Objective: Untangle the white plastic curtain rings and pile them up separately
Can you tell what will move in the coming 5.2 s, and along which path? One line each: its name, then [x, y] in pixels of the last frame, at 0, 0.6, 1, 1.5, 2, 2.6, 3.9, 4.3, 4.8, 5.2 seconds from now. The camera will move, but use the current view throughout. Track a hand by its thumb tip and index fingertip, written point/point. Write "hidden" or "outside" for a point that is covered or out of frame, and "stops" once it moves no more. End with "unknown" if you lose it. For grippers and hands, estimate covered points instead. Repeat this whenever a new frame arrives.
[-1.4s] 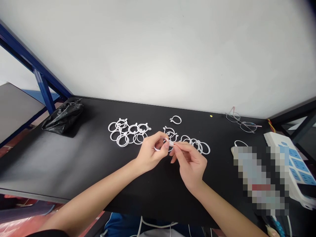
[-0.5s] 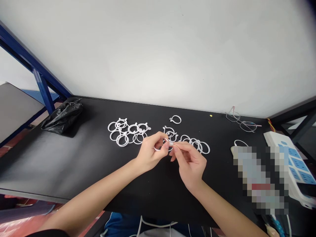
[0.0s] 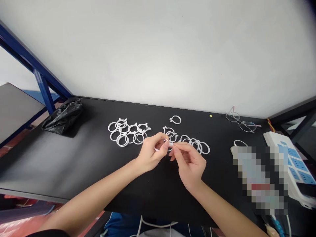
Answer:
white plastic curtain ring: [163, 145] [151, 131] [147, 130] [142, 126] stops
white plastic curtain ring: hidden [168, 145] [168, 145] [168, 145] [168, 145] [168, 145] [157, 147] [157, 149] [158, 147] [159, 147]
left hand: [169, 142]/[168, 146] [155, 123]/[161, 133] [150, 123]/[156, 126] [152, 130]/[153, 125] [161, 134]/[162, 133] [164, 145]/[169, 136] [159, 140]/[163, 133] [159, 143]/[165, 134] [161, 143]/[165, 135] [165, 143]/[166, 136]
right hand: [175, 149]/[172, 149] [178, 151]/[169, 150] [178, 151]/[169, 150] [176, 150]/[168, 150] [174, 152]/[167, 154] [173, 154]/[167, 158] [171, 153]/[167, 155] [165, 151]/[165, 150] [164, 152]/[162, 152] [167, 151]/[164, 151]

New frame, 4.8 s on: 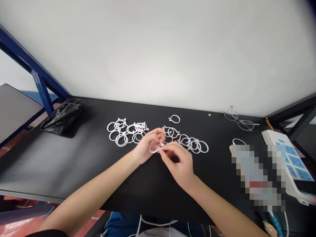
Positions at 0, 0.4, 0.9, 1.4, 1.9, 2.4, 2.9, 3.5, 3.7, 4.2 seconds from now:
white plastic curtain ring: [156, 146] [157, 146] [158, 146] [158, 143] [161, 140] [160, 144] stops
left hand: [160, 142]/[164, 135] [163, 142]/[164, 135] [166, 144]/[163, 140] [164, 144]/[165, 139] [169, 139]/[169, 137] [167, 138]/[165, 145] [166, 136]/[162, 148] [166, 135]/[160, 149] [166, 135]/[160, 150] [165, 134]/[164, 149]
right hand: [163, 151]/[160, 151] [165, 150]/[162, 150] [166, 149]/[166, 149] [167, 149]/[164, 146] [169, 148]/[168, 145] [170, 150]/[167, 158] [169, 150]/[168, 160] [168, 151]/[169, 162] [168, 151]/[169, 162] [167, 152]/[165, 160]

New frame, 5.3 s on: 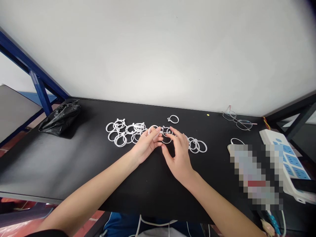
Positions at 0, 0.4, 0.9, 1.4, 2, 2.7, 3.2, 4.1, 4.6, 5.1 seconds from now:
white plastic curtain ring: [154, 131] [153, 132] [152, 126] [145, 128] [144, 126] hidden hidden hidden hidden hidden
white plastic curtain ring: [166, 138] [164, 135] [162, 134] [161, 138] [162, 138] [162, 138] [165, 137] [165, 141] [165, 141] [159, 144]
left hand: [160, 127]/[158, 132] [156, 130]/[156, 133] [159, 129]/[158, 119] [158, 129]/[148, 117] [158, 131]/[148, 116] [158, 131]/[146, 115] [165, 133]/[171, 133] [170, 138]/[172, 139] [169, 137]/[170, 139] [162, 133]/[165, 139]
right hand: [165, 144]/[165, 136] [161, 149]/[163, 134] [160, 150]/[163, 135] [159, 151]/[162, 137] [159, 150]/[164, 135] [160, 148]/[164, 131] [161, 147]/[154, 143] [159, 150]/[158, 159] [161, 151]/[161, 160] [162, 151]/[161, 159]

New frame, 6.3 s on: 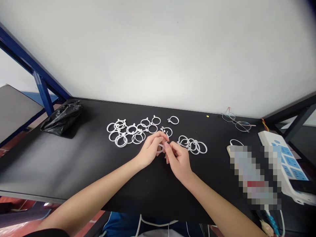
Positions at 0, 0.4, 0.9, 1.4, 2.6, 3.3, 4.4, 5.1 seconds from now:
left hand: [164, 138]/[167, 142] [164, 138]/[168, 143] [164, 142]/[169, 142] [164, 146]/[166, 145] [162, 145]/[165, 145] [160, 142]/[164, 142] [147, 127]/[147, 126] [159, 139]/[161, 136]
right hand: [165, 144]/[168, 157] [165, 145]/[167, 154] [166, 146]/[168, 157] [166, 146]/[168, 157] [165, 147]/[168, 158] [165, 146]/[163, 153] [165, 146]/[163, 147] [176, 124]/[171, 120]

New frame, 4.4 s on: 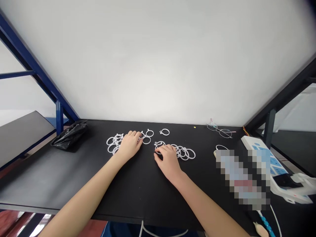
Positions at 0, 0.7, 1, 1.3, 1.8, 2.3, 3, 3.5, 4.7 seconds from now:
white plastic curtain ring: [165, 132] [165, 132] [165, 131] [166, 127] [163, 133] [156, 146] [157, 145] [156, 148] [150, 150]
left hand: [141, 138]/[141, 138] [151, 147]/[153, 145] [146, 146]/[149, 147] [145, 145]/[149, 145] [155, 146]/[156, 133] [157, 151]/[158, 137] [157, 151]/[158, 142] [156, 150]/[160, 143] [146, 148]/[147, 153]
right hand: [156, 152]/[154, 154] [166, 134]/[161, 131] [165, 133]/[164, 137] [162, 131]/[164, 133] [160, 136]/[162, 139] [151, 146]/[157, 152] [154, 147]/[160, 152] [157, 146]/[158, 151] [152, 149]/[156, 159]

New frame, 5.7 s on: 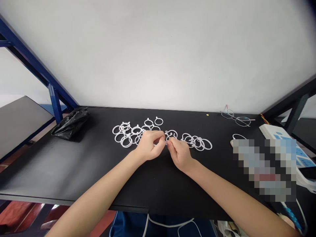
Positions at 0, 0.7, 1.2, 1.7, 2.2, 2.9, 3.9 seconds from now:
white plastic curtain ring: [172, 134] [172, 134] [172, 134] [167, 134] [165, 135] [162, 139] [160, 140]
left hand: [162, 138]/[160, 146] [152, 128]/[150, 133] [155, 125]/[156, 127] [165, 138]/[171, 132] [165, 137]/[169, 134] [163, 136]/[167, 137] [160, 138]/[163, 140]
right hand: [168, 142]/[172, 153] [173, 135]/[171, 136] [172, 134]/[170, 133] [174, 133]/[170, 133] [169, 138]/[166, 137] [169, 138]/[164, 138] [167, 144]/[163, 142]

